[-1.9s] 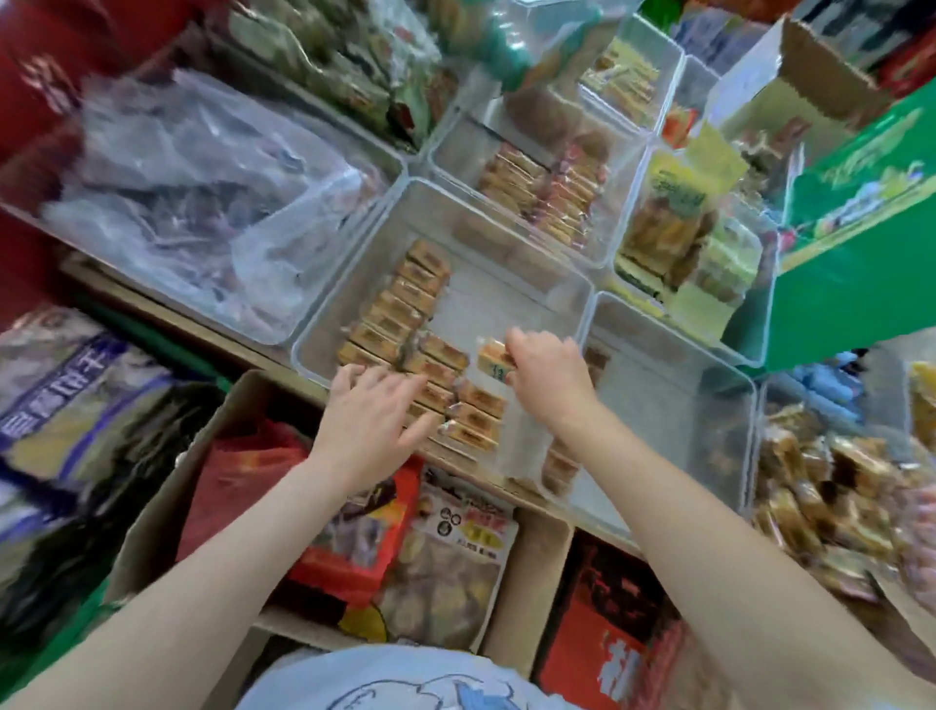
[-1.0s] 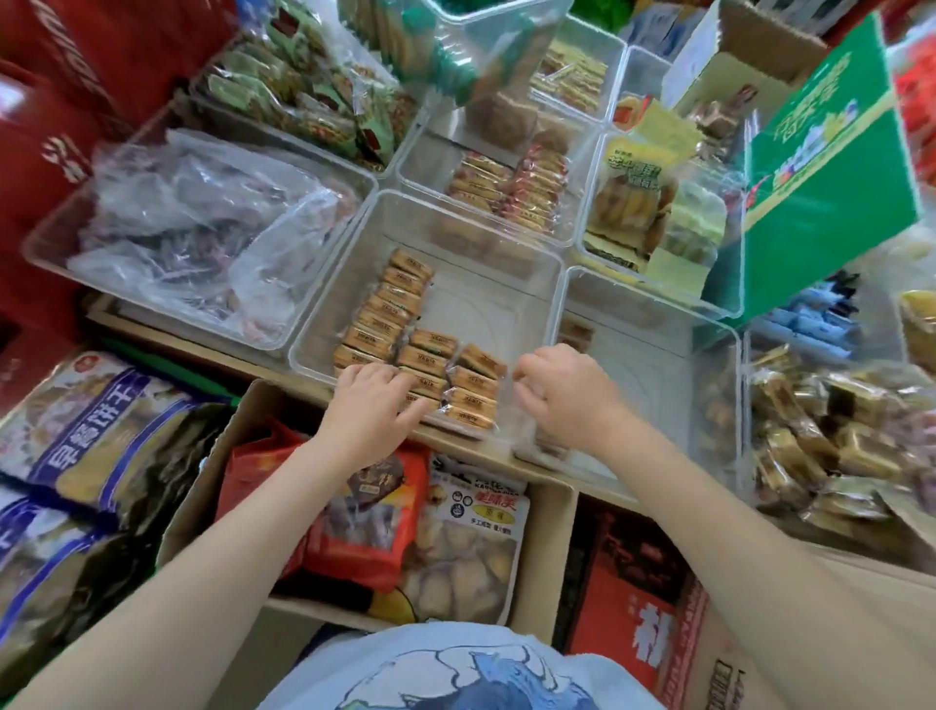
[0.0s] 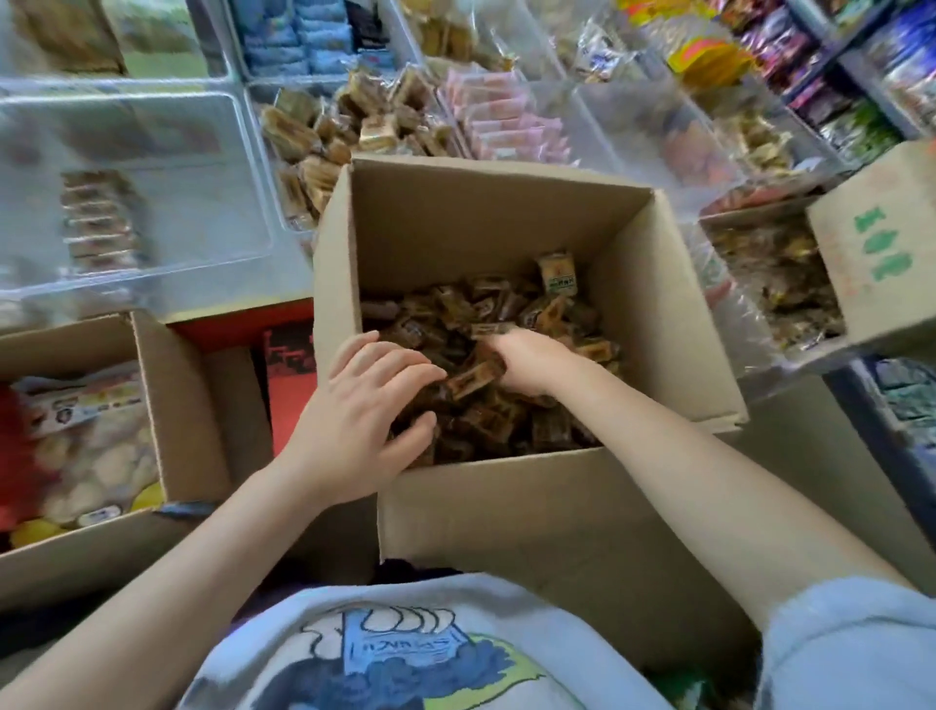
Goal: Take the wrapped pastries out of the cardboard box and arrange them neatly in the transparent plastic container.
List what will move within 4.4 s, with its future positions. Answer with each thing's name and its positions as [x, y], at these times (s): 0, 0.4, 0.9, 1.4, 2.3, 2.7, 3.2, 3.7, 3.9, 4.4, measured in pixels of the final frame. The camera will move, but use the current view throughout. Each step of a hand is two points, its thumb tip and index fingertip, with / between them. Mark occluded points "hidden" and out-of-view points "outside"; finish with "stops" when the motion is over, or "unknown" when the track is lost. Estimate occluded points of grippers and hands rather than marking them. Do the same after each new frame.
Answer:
wrapped golden pastry: hidden [449, 332] [218, 235] outside outside outside stops
brown cardboard box flap: [336, 300] [329, 304] [324, 318] [324, 318] [324, 318] [324, 318] [324, 318] [345, 330] [339, 331] [340, 338]
left hand: [433, 409]/[440, 379] [421, 394]/[425, 368] [210, 254]/[204, 242] outside outside outside [143, 328]/[177, 291] [365, 351]/[372, 293] [363, 346]/[373, 290] [368, 344]/[378, 288]
right hand: [499, 371]/[477, 338] [464, 338]/[467, 333] [249, 256]/[232, 238] outside outside outside [180, 168]/[188, 189] [442, 313]/[444, 317] [427, 357]/[434, 349] [430, 319]/[421, 314]

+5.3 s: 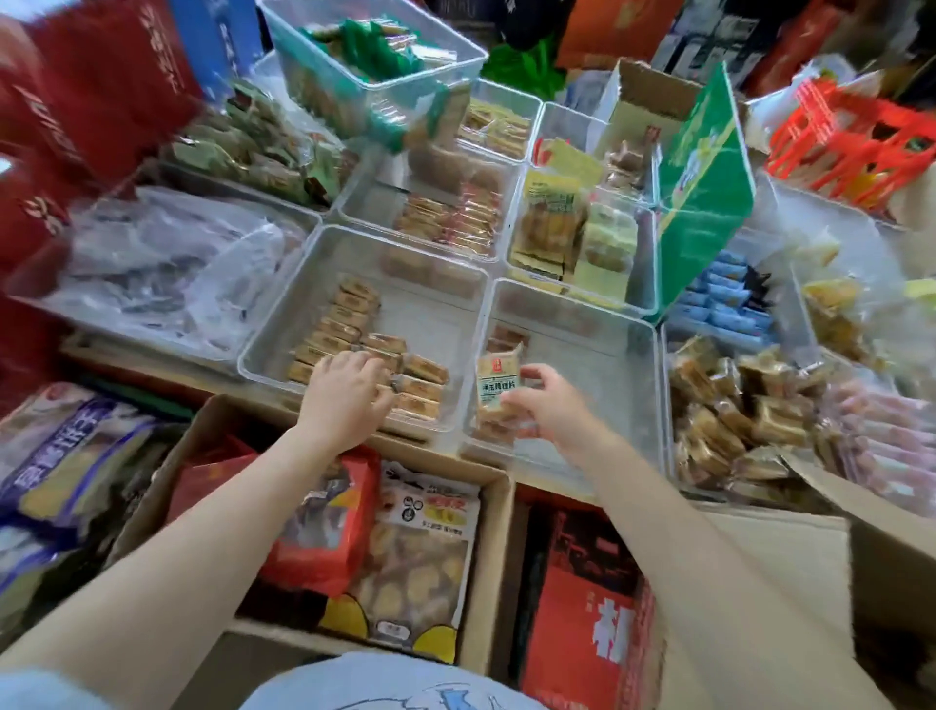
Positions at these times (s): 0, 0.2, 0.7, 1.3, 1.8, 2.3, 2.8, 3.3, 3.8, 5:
wrapped golden pastry: [499, 384] [443, 331] [419, 349] [423, 357] stops
wrapped golden pastry: hidden hidden hidden hidden hidden hidden [910, 616] [581, 393] [407, 310] [390, 328]
brown cardboard box flap: [768, 600] [768, 600] [768, 600] [768, 600] [768, 600] [746, 673] outside [781, 632] stops
left hand: [390, 390]/[375, 373] [370, 391]/[354, 387] [368, 390]/[360, 376] [369, 388]/[360, 385] [768, 662]/[757, 583] [858, 709]/[857, 617] outside/[872, 624] [461, 434]/[456, 424] [327, 374]/[316, 378] [699, 661]/[705, 602]
right hand: [501, 398]/[510, 377] [452, 350]/[454, 323] [432, 354]/[427, 348] [445, 370]/[433, 371] [892, 548]/[868, 545] [775, 633]/[775, 592] outside/[878, 603] [597, 395]/[587, 400] [415, 319]/[417, 306] [854, 516]/[827, 513]

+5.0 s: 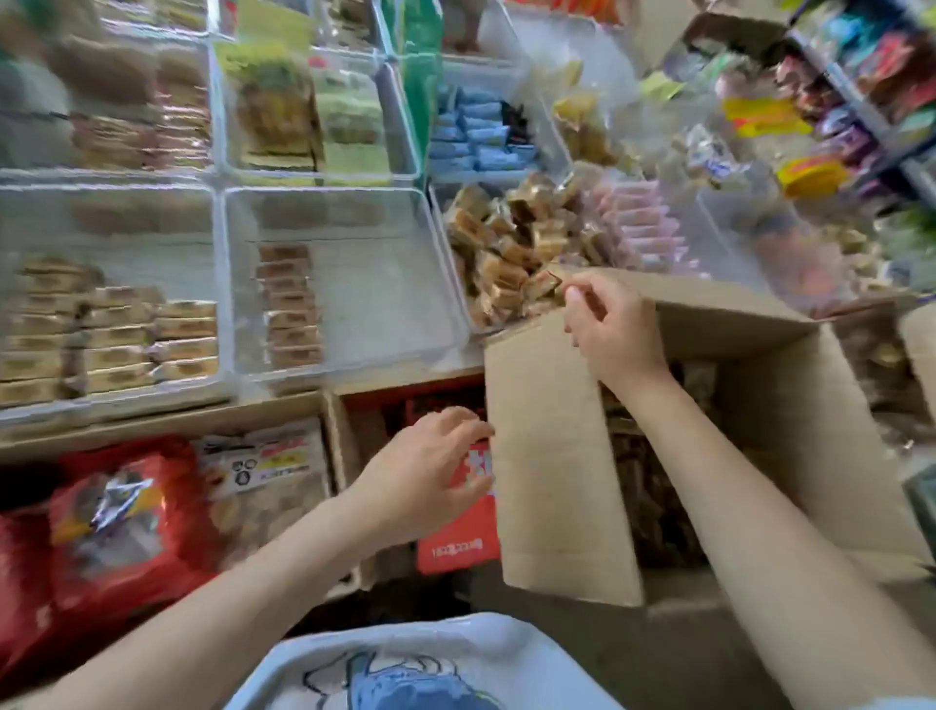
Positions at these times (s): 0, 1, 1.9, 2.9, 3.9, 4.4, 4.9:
wrapped golden pastry: hidden [605, 365] [172, 307] [211, 313] [169, 295] [186, 293] [186, 293]
brown cardboard box flap: [556, 461] [615, 461] [469, 353] [469, 353] [469, 353] [469, 353] [655, 462]
left hand: [493, 466]/[494, 417] [629, 458]/[622, 419] [85, 281]/[91, 289] [58, 343]/[64, 366] [65, 346]/[70, 364] [472, 435]/[474, 407] [652, 461]/[650, 440]
right hand: [574, 291]/[559, 298] [651, 357]/[632, 363] [112, 271]/[142, 335] [172, 304]/[179, 283] [93, 291]/[96, 276] [549, 274]/[535, 289] [632, 453]/[629, 451]

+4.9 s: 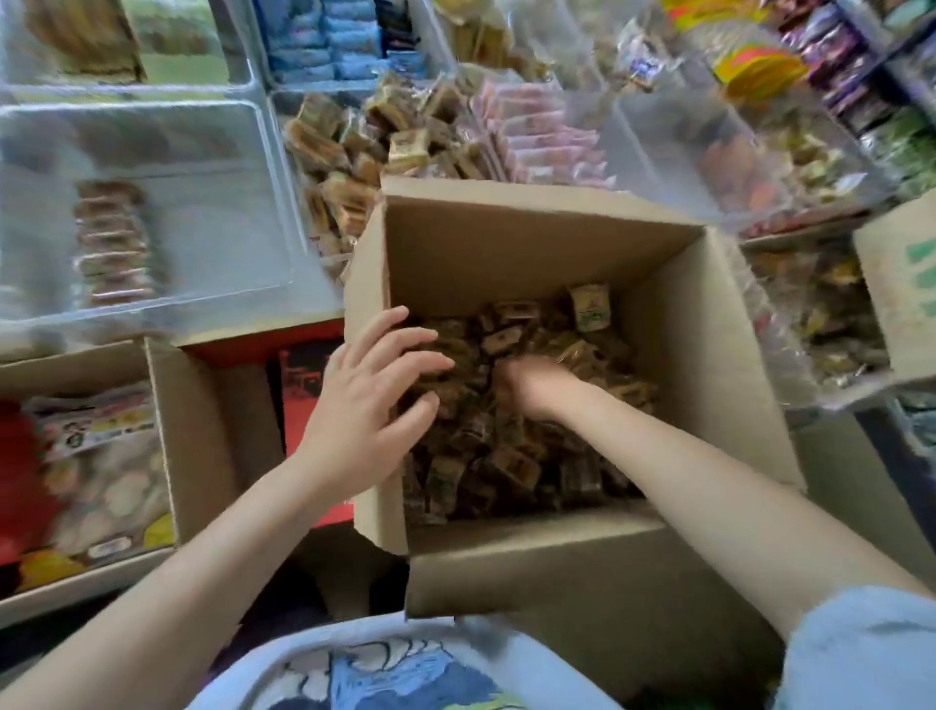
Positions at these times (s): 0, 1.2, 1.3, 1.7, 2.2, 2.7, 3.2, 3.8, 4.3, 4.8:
wrapped golden pastry: hidden [91, 141] [6, 150] outside outside outside stops
brown cardboard box flap: [373, 381] [157, 363] [157, 363] [157, 363] [157, 363] [157, 363] [157, 363] [369, 384] [377, 386] [348, 406]
left hand: [434, 387]/[453, 366] outside outside outside outside outside [1, 338]/[66, 335] [438, 429]/[435, 341] [441, 442]/[426, 339] [287, 311]/[300, 299]
right hand: [500, 390]/[504, 389] [57, 149]/[61, 149] outside outside outside outside [63, 209]/[58, 220] [489, 392]/[493, 391] [466, 422]/[465, 369] [400, 318]/[373, 254]

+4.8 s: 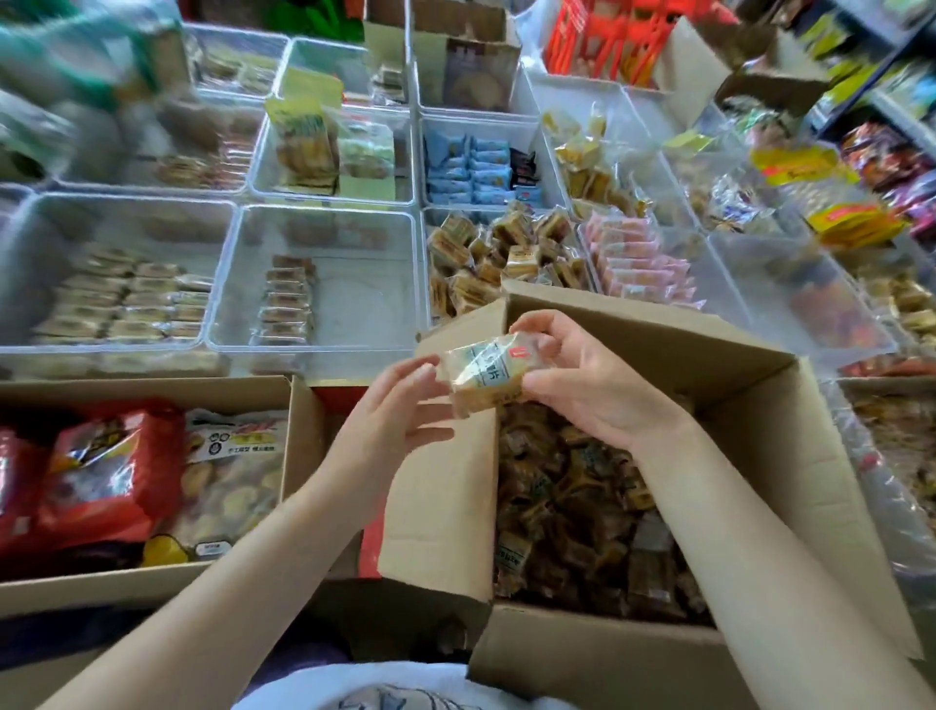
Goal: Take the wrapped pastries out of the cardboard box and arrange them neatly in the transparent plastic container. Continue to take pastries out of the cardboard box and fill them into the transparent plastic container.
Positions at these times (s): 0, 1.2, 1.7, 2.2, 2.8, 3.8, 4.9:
wrapped golden pastry: [491, 369] [188, 260] [198, 285] [205, 271] stops
wrapped golden pastry: hidden hidden hidden hidden hidden [576, 372] [106, 206]
brown cardboard box flap: [446, 468] [446, 468] [446, 468] [446, 468] [446, 468] [481, 447] hidden
left hand: [443, 365]/[440, 360] [82, 320]/[91, 340] [81, 318]/[89, 342] [88, 321]/[93, 329] [468, 455]/[486, 400] [501, 407]/[522, 383] [74, 310]/[70, 313]
right hand: [521, 386]/[506, 335] [208, 250]/[193, 242] [214, 281]/[219, 270] [176, 281]/[178, 286] [549, 370]/[538, 375] [592, 372]/[567, 371] [153, 222]/[152, 211]

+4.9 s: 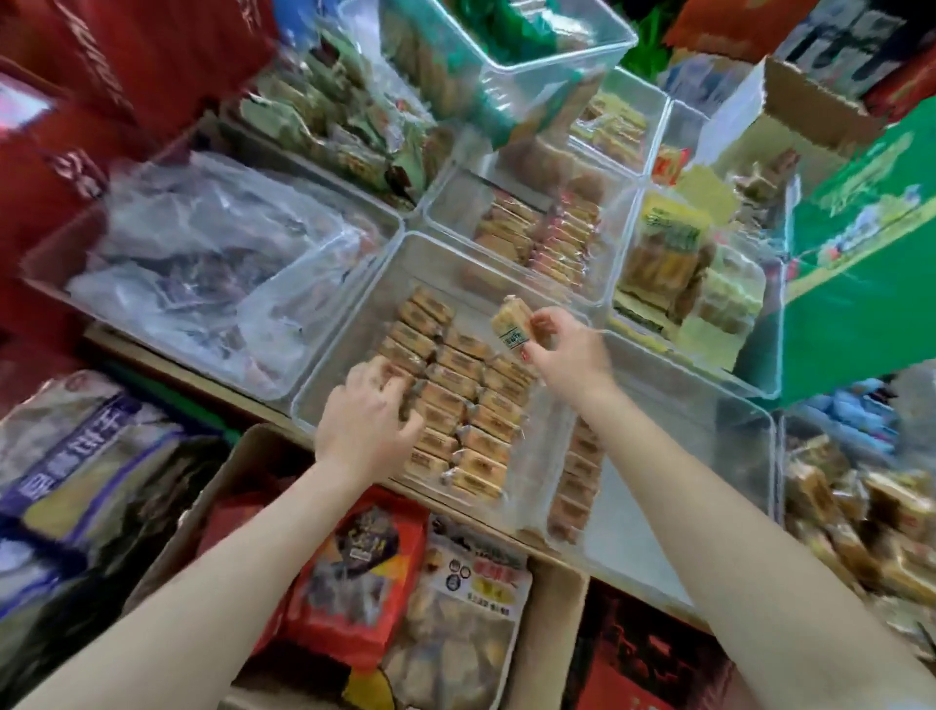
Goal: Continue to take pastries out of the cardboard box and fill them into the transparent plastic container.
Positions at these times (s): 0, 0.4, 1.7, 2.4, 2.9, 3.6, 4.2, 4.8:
wrapped golden pastry: [515, 326] [467, 325] hidden hidden hidden [475, 328] stops
wrapped golden pastry: hidden hidden hidden hidden outside [577, 510] [512, 344] [503, 355]
left hand: [415, 412]/[396, 394] [415, 415]/[395, 412] outside outside outside [571, 511]/[573, 470] [451, 434]/[435, 431] [452, 431]/[434, 443]
right hand: [529, 340]/[529, 321] [486, 333]/[478, 321] outside outside outside [597, 524]/[585, 490] [537, 345]/[525, 339] [507, 363]/[510, 338]

